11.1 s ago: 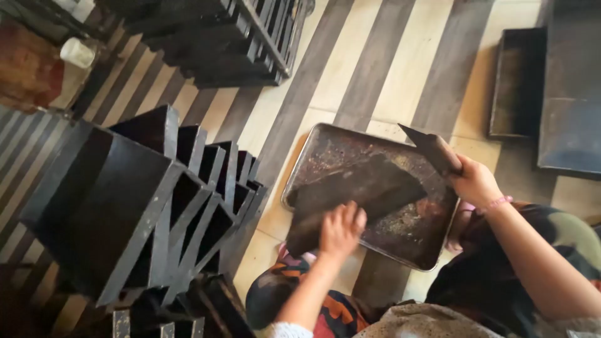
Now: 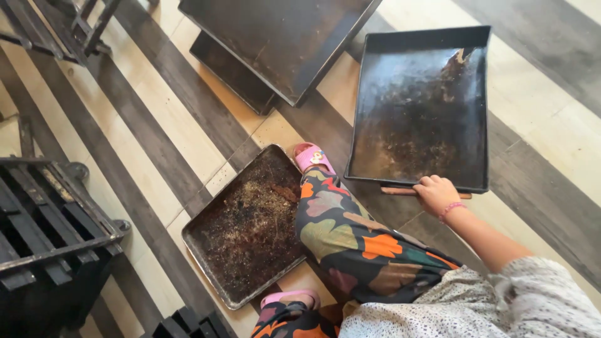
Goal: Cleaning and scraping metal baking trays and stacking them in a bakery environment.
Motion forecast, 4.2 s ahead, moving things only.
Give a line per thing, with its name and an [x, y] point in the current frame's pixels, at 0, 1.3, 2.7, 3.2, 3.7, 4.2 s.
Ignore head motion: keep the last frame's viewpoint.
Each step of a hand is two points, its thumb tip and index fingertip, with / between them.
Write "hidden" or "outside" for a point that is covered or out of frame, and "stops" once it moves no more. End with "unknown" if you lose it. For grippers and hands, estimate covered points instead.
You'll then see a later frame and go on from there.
metal scraper with wooden handle: [404, 191] [421, 295] outside outside outside outside
deep black baking tray: [421, 108] [406, 169] outside outside outside outside
left hand: [201, 337]/[183, 315] [333, 258]/[308, 242] outside outside outside outside
right hand: [418, 196]/[417, 193] [450, 298]/[449, 285] outside outside outside outside

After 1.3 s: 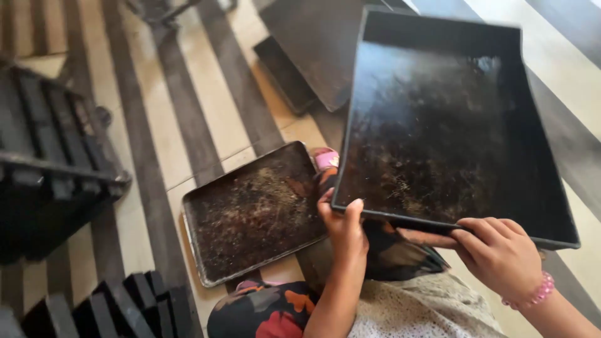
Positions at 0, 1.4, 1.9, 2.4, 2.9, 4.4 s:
metal scraper with wooden handle: [427, 239] [250, 303] [245, 294] [254, 296] [262, 291] [266, 297]
deep black baking tray: [441, 131] [214, 267] [197, 264] [201, 259] [191, 261] [214, 263]
left hand: [358, 200]/[336, 189] [186, 298]/[155, 313] [165, 274]/[106, 306] [208, 275]/[146, 304] [197, 278]/[151, 305] [175, 279]/[159, 277]
right hand: [452, 244]/[454, 230] [269, 305]/[269, 293] [267, 299]/[263, 287] [275, 302]/[265, 286] [284, 299]/[276, 284] [281, 304]/[260, 307]

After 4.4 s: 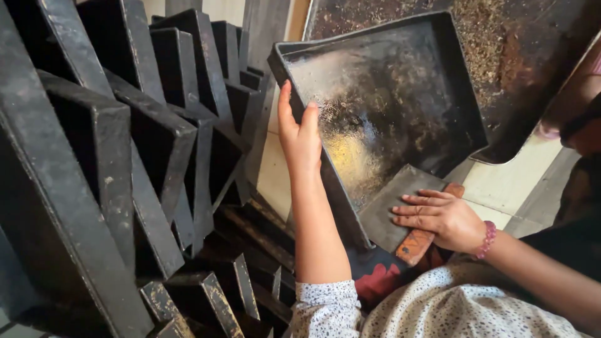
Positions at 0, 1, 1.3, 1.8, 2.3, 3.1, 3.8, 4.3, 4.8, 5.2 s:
metal scraper with wooden handle: [409, 212] [370, 119] [419, 186] [387, 98] [394, 66] [396, 69] [434, 103] [437, 112] [435, 97] [419, 88]
deep black baking tray: [376, 122] [378, 122] [390, 121] [407, 114] [403, 111] [404, 106] [408, 109] [410, 98] stops
left hand: [314, 105]/[290, 82] [316, 101]/[297, 78] [324, 90]/[298, 74] [342, 83]/[304, 63] [341, 81]/[302, 54] [344, 68]/[306, 47] [359, 60]/[320, 40] [360, 63]/[318, 37] [364, 57]/[322, 29] [361, 61]/[322, 37]
right hand: [421, 232]/[398, 220] [394, 128]/[374, 113] [428, 213]/[410, 191] [396, 121]/[380, 96] [427, 75]/[407, 47] [417, 79]/[403, 52] [446, 125]/[449, 91] [446, 113]/[452, 94] [459, 113]/[461, 75] [435, 98]/[436, 70]

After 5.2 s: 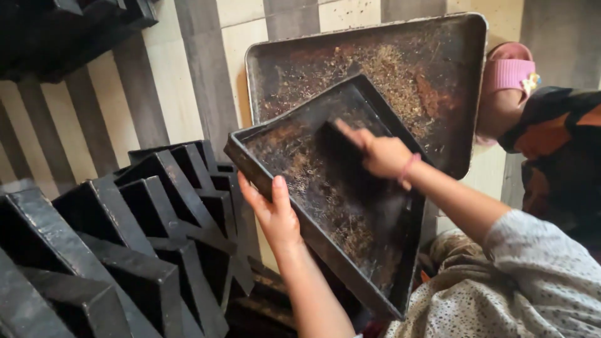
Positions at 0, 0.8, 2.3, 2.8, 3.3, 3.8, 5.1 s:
metal scraper with wooden handle: [349, 155] [365, 175] [390, 132] [375, 190] [388, 147] [395, 163] [364, 109]
deep black baking tray: [331, 188] [329, 193] [340, 171] [338, 167] [336, 166] [335, 168] [357, 161]
left hand: [277, 180]/[244, 165] [288, 164]/[248, 148] [309, 170]/[259, 157] [309, 163]/[258, 152] [298, 173]/[258, 167] [312, 159]/[252, 155] [318, 172]/[268, 155]
right hand: [365, 160]/[357, 137] [381, 182]/[369, 152] [399, 147]/[397, 117] [383, 195]/[378, 158] [394, 156]/[394, 132] [405, 174]/[397, 133] [378, 117]/[368, 97]

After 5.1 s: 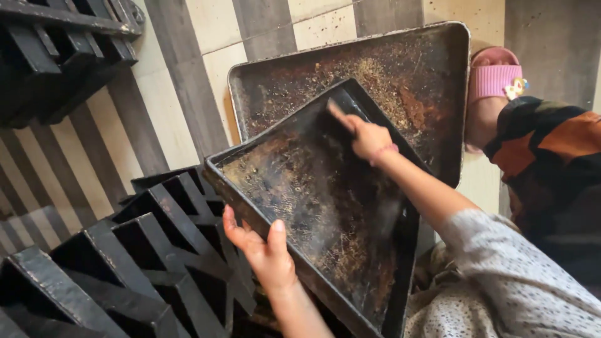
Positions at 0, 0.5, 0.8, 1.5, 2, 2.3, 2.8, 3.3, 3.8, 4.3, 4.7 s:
metal scraper with wooden handle: [342, 133] [340, 129] [354, 115] [442, 147] [444, 158] [405, 141] [369, 98] [399, 119] [394, 92] [409, 132] [424, 154]
deep black baking tray: [319, 207] [319, 207] [318, 220] [313, 287] [319, 293] [312, 262] [292, 212] [286, 205] [296, 214] [298, 230] [307, 258]
left hand: [279, 223]/[231, 208] [276, 226]/[228, 209] [272, 230]/[227, 213] [311, 315]/[257, 324] [317, 332]/[255, 332] [299, 313]/[251, 304] [281, 292]/[238, 270] [279, 286]/[238, 266] [294, 303]/[242, 284] [294, 300]/[246, 283] [290, 307]/[250, 291]
right hand: [356, 141]/[346, 120] [353, 139]/[341, 119] [366, 124]/[358, 106] [445, 166]/[445, 142] [444, 176]/[446, 155] [400, 158]/[402, 136] [370, 120]/[369, 96] [397, 133]/[401, 116] [383, 106]/[394, 85] [404, 140]/[412, 123] [421, 163]/[427, 145]

